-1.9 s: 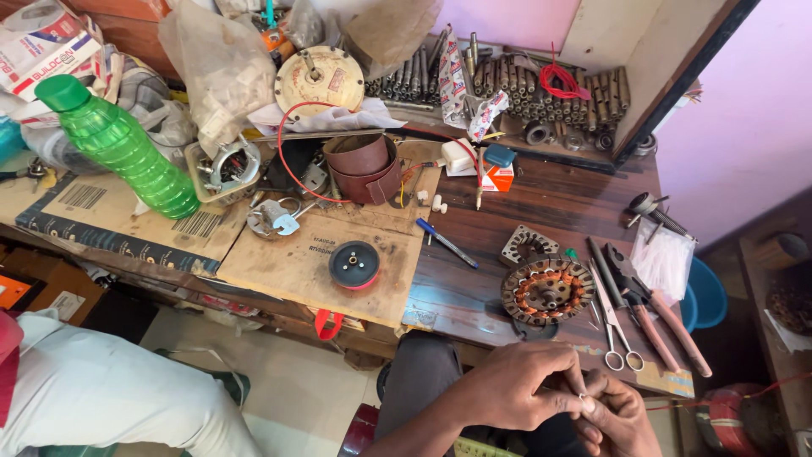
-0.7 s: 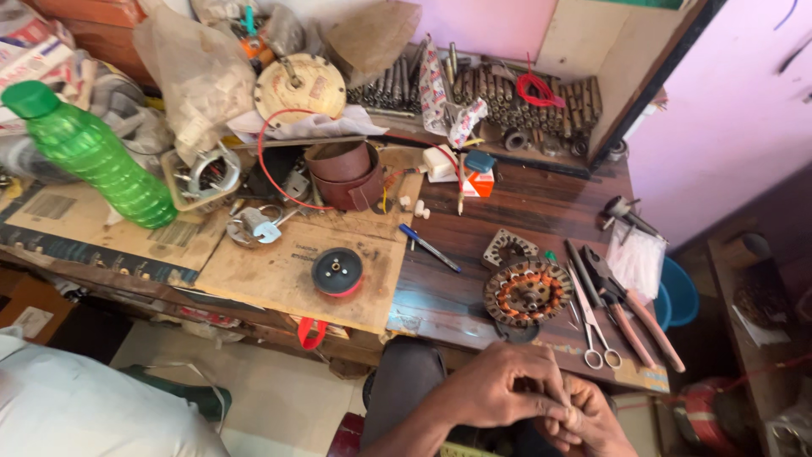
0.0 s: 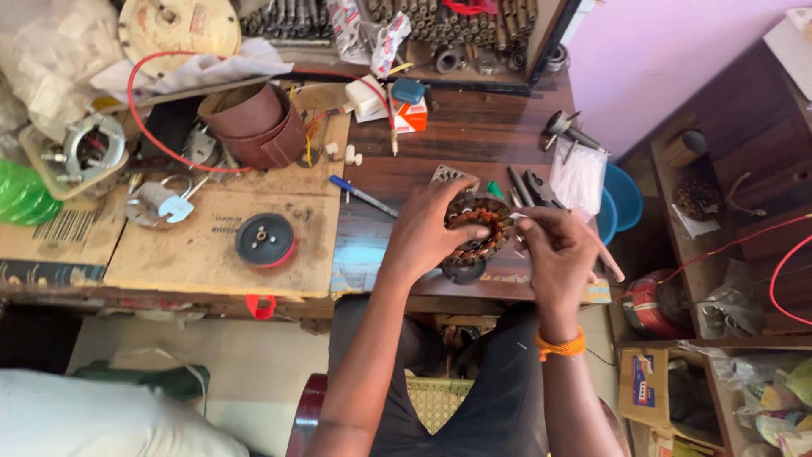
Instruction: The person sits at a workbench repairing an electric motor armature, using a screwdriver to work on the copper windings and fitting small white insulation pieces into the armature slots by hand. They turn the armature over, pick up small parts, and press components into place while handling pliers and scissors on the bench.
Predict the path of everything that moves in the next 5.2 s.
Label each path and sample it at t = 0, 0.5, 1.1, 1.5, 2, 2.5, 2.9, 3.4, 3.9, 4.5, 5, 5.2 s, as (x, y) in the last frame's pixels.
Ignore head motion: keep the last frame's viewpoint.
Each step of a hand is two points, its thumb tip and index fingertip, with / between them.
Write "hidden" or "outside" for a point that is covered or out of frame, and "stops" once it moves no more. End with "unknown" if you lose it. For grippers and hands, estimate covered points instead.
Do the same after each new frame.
copper-wound motor armature: (475, 228) (476, 226) (482, 228) (489, 231) (492, 246) (487, 244) (495, 243) (497, 237) stops
small white insulation piece: (516, 216) (495, 210) (495, 217) (498, 227) (496, 242) (497, 243) (499, 246) (496, 243) (496, 238) (495, 231) (496, 239) (498, 239)
left hand: (486, 232)/(473, 174) (480, 229)/(473, 191) (488, 233)/(477, 202) (492, 236)/(480, 214) (490, 251)/(486, 225) (490, 248)/(480, 226) (488, 253)/(478, 226) (485, 251)/(474, 227) (481, 250)/(473, 224) (477, 247)/(477, 219) (490, 248)/(484, 220) (487, 248)/(484, 222)
right hand: (522, 219)/(524, 211) (502, 216)/(503, 207) (505, 222)/(505, 212) (507, 232)/(509, 225) (507, 248)/(506, 244) (511, 251)/(510, 242) (509, 264)/(511, 251) (517, 264)/(503, 244) (514, 261)/(501, 242) (514, 256)/(496, 233) (516, 254)/(499, 244) (514, 250)/(502, 242)

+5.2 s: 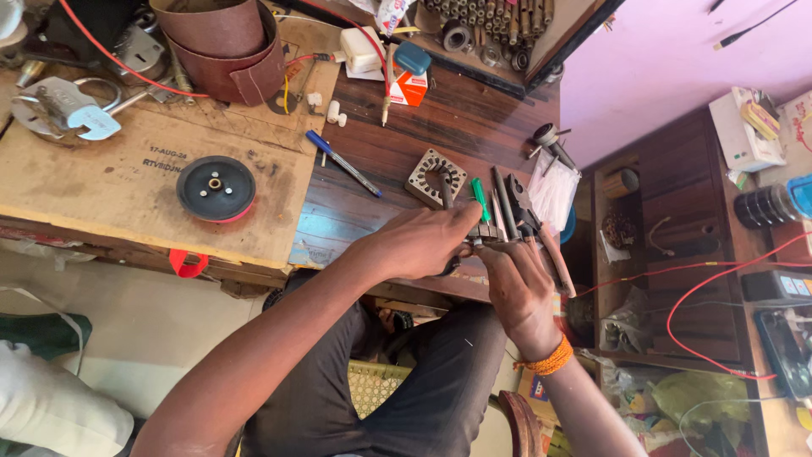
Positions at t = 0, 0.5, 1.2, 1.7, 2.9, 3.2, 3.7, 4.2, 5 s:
copper-wound motor armature: (475, 236) (478, 240) (466, 264) (458, 280) (451, 284) (451, 278) (463, 252) (458, 248) (455, 247)
green-handled screwdriver: (483, 209) (483, 209) (483, 209) (483, 209) (483, 209) (483, 209) (483, 209) (489, 207) (510, 258)
left hand: (460, 248)/(463, 221) (454, 251)/(465, 224) (467, 290)/(467, 248) (460, 290)/(453, 262) (452, 305)/(451, 272) (453, 299)/(453, 268) (462, 267)/(470, 240) (462, 266)/(465, 235) (460, 268)/(471, 230)
right hand: (489, 257)/(482, 247) (491, 255)/(481, 251) (465, 279)/(482, 237) (461, 295)/(474, 250) (469, 310)/(474, 260) (467, 296)/(473, 264) (515, 217)/(505, 203) (487, 196)/(489, 158) (503, 262)/(559, 225)

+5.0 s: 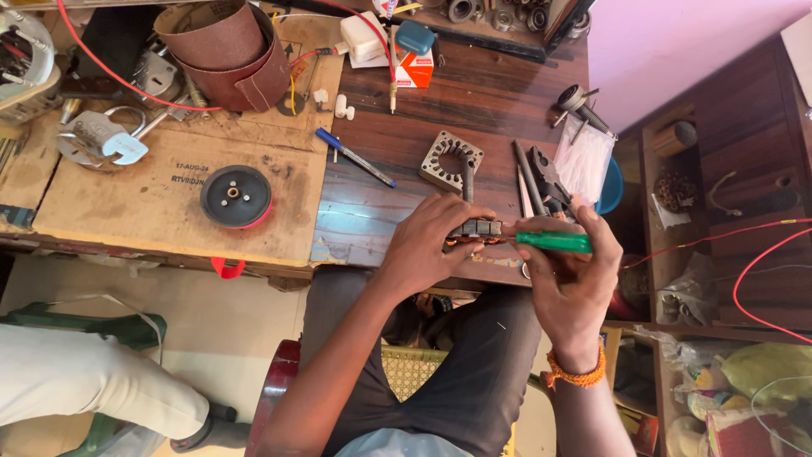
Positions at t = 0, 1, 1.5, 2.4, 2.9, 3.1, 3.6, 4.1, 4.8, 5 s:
green-handled screwdriver: (530, 240) (521, 242) (532, 229) (561, 226) (534, 220) (534, 225) (545, 242) (550, 235) (598, 215) (526, 206)
left hand: (483, 252)/(490, 212) (481, 239)/(479, 214) (481, 234)/(478, 205) (475, 232)/(481, 197) (491, 245)/(483, 208) (491, 248)/(494, 212) (486, 242)/(486, 209) (477, 247)/(479, 215) (481, 247)/(481, 215) (476, 243)/(486, 205)
right hand: (525, 243)/(580, 201) (517, 238)/(552, 216) (529, 228)/(589, 189) (554, 227)/(597, 192) (527, 227)/(551, 179) (530, 236)/(555, 182) (531, 245)/(575, 216) (549, 237)/(588, 205) (574, 225)/(627, 177) (520, 200)/(540, 158)

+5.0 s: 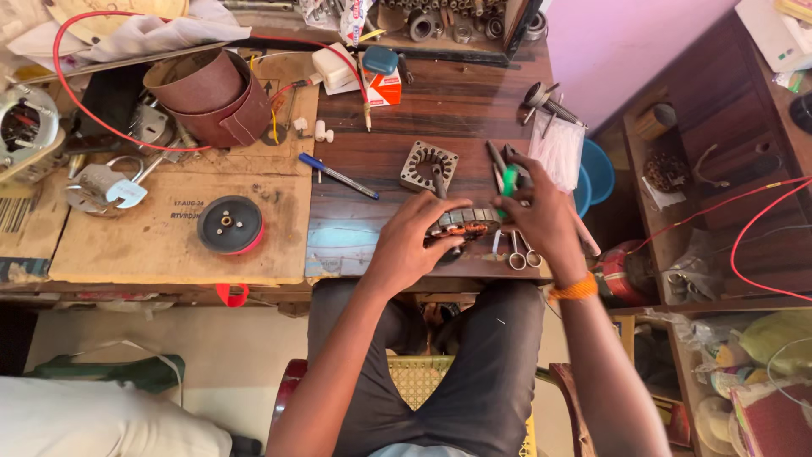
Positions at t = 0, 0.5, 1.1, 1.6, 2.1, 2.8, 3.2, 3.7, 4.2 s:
green-handled screwdriver: (506, 201) (469, 182) stops
left hand: (459, 241)/(463, 203) (455, 242)/(462, 218) (457, 237)/(450, 192) (464, 240)/(457, 217) (459, 240)/(454, 213) (449, 237)/(459, 193) (452, 231)/(450, 202) (448, 225)/(451, 210) (444, 219)/(451, 211)
right hand: (499, 196)/(512, 154) (483, 245)/(480, 215) (476, 230)/(468, 203) (477, 240)/(465, 211) (475, 238)/(469, 206) (465, 233)/(473, 195) (466, 226)/(476, 199) (468, 223)/(476, 189) (461, 224)/(471, 194)

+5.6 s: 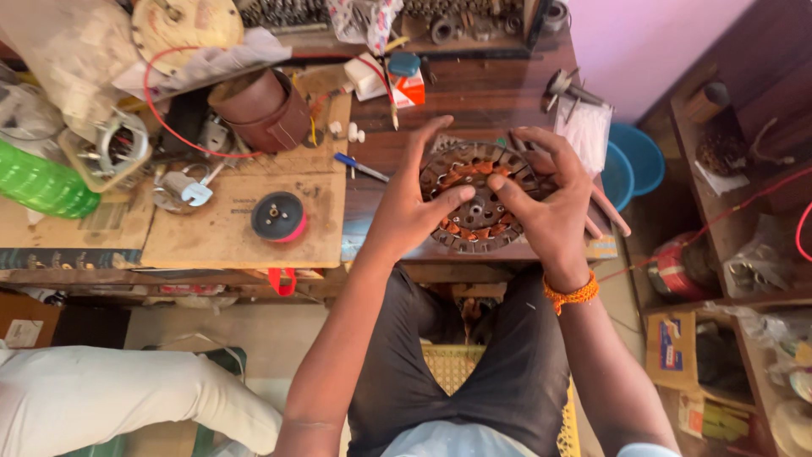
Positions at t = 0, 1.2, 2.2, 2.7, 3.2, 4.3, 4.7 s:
copper-wound motor armature: (480, 198) (456, 226) (455, 237) (458, 248) (433, 250) (425, 242) (427, 241)
green-handled screwdriver: hidden (543, 205) (494, 206) (532, 186) (466, 229) (425, 238) (412, 233)
left hand: (472, 193)/(456, 129) (426, 217)/(419, 189) (427, 228)/(394, 185) (423, 238)/(407, 195) (390, 225)/(398, 202) (387, 224)/(393, 210) (384, 225)/(395, 212)
right hand: (492, 181)/(516, 136) (543, 215)/(528, 185) (514, 223)/(466, 200) (544, 192)/(534, 178) (474, 242)/(471, 212) (433, 253)/(428, 225) (441, 252)/(409, 218)

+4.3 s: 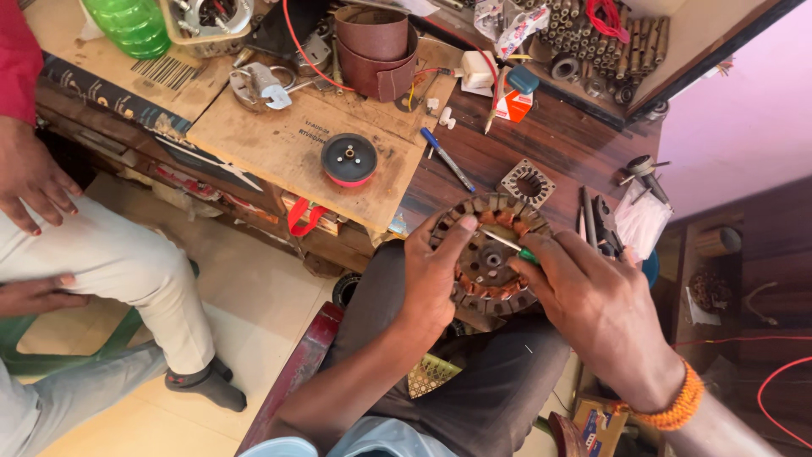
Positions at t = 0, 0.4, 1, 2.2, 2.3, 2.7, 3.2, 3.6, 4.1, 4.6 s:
copper-wound motor armature: (492, 254) (492, 253) (488, 247) (494, 242) (493, 239) (501, 249) (506, 276) (502, 282) (506, 231) (561, 233)
green-handled screwdriver: (523, 253) (504, 242) (495, 240) (549, 258) (543, 256) (521, 238) (535, 275) (555, 298) (578, 244) (583, 258)
left hand: (468, 221)/(472, 210) (460, 220)/(470, 212) (463, 215)/(471, 211) (456, 213)/(465, 200) (455, 214)/(464, 201) (458, 234)/(467, 192) (491, 237)/(491, 206) (497, 248)/(495, 244) (499, 212)/(501, 193) (568, 218)/(570, 202)
right hand: (518, 269)/(529, 242) (518, 271)/(506, 226) (503, 258)/(502, 235) (549, 268)/(548, 241) (543, 266)/(537, 239) (541, 266)/(533, 234) (543, 295)/(540, 268) (573, 313)/(572, 288) (573, 240)/(576, 232) (577, 242)/(578, 233)

